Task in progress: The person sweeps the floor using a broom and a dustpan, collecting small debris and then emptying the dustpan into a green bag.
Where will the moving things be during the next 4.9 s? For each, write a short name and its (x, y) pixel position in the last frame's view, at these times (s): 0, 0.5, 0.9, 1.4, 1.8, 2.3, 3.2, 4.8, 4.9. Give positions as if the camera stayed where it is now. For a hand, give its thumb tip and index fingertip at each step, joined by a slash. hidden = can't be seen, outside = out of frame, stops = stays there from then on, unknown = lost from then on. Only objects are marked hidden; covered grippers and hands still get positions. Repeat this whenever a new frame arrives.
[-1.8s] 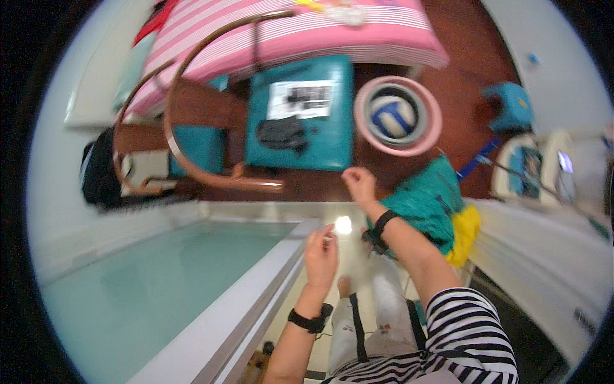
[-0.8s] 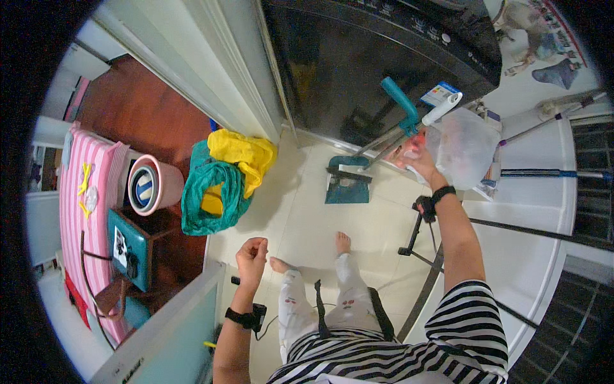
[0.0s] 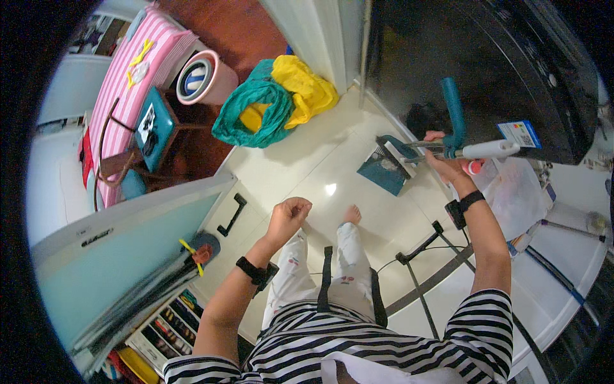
teal dustpan and broom set: (393, 160) (367, 168) (294, 182) (240, 172) (241, 158) (236, 152) (232, 148) (218, 129) (218, 133)
green woven bag: (253, 108) (253, 108) (253, 108) (253, 108) (253, 108) (253, 108) (251, 102) (245, 89) (244, 93)
left hand: (307, 207)/(307, 208) (327, 215)/(324, 196) (338, 208)/(292, 164) (232, 173)/(197, 161) (190, 164)/(178, 153) (162, 155)/(150, 151) (146, 148)/(134, 158) (134, 85)/(128, 78) (136, 88)/(128, 82)
right hand: (428, 150)/(429, 139) (409, 127)/(431, 125) (274, 113)/(363, 100) (118, 190)/(141, 173) (151, 185)/(155, 160) (293, 120)/(293, 117) (273, 107)/(274, 101) (257, 87)/(255, 86) (259, 88)/(257, 86)

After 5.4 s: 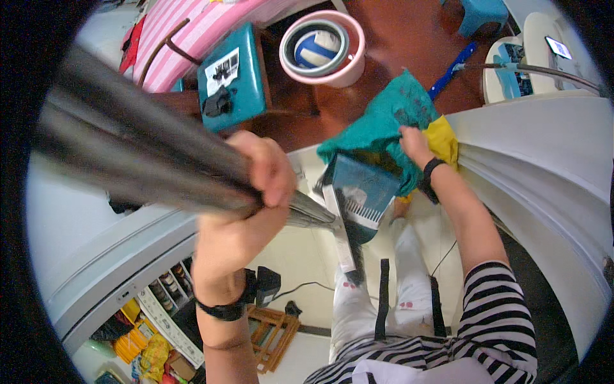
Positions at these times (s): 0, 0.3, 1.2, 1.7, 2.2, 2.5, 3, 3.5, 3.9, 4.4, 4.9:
teal dustpan and broom set: (349, 206) (346, 205) (334, 236) (301, 323) (318, 358) (329, 332) (317, 312) (299, 293) (299, 282) (292, 276) (295, 269)
green woven bag: (386, 123) (384, 122) (380, 133) (368, 150) (368, 150) (368, 150) (368, 150) (368, 150) (368, 150) (360, 146) (366, 141)
yellow plastic bag: (442, 141) (442, 141) (442, 141) (442, 141) (442, 141) (442, 141) (442, 141) (440, 147) (436, 152) (422, 159) (422, 159)
left hand: (276, 200)/(251, 175) (260, 215)/(225, 201) (237, 302)/(211, 306) (250, 364)/(237, 371) outside outside outside outside (220, 367)/(217, 369) (224, 359)/(214, 362) (233, 353)/(222, 357)
right hand: (402, 141)/(401, 133) (404, 139)/(402, 130) (411, 175)/(414, 163) (380, 309)/(378, 297) (402, 269)/(402, 261) (398, 224)/(396, 216) (378, 198)/(377, 194) (448, 137)/(449, 139) (435, 118)/(435, 117) (385, 131)/(388, 130) (392, 149)/(384, 138)

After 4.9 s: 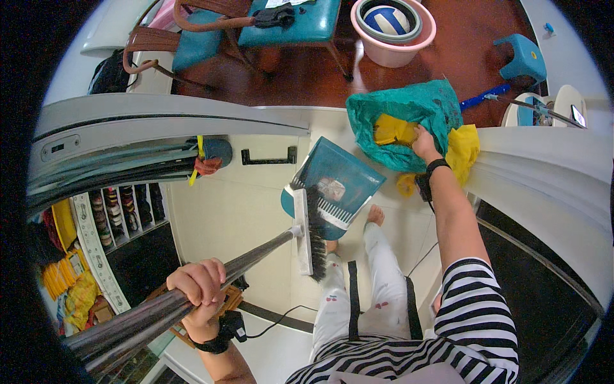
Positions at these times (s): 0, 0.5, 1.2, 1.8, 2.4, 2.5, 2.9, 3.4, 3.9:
teal dustpan and broom set: (320, 204) (321, 226) (302, 311) (401, 300) (427, 265) (433, 265) (431, 265) (428, 271) (426, 237)
green woven bag: (401, 123) (386, 101) stops
left hand: (222, 297)/(196, 301) (230, 288)/(206, 290) (310, 294)/(330, 292) (373, 301)/(403, 277) (371, 295)/(394, 275) (370, 293)/(393, 272) (368, 289)/(388, 268) (376, 299)/(396, 278) (348, 227)/(352, 231)
right hand: (418, 141)/(414, 129) (412, 154)/(411, 148) outside (455, 314)/(459, 313) (473, 285)/(467, 289) (474, 279)/(466, 284) (478, 274)/(466, 279) (465, 284)/(465, 286) (454, 266)/(459, 261)

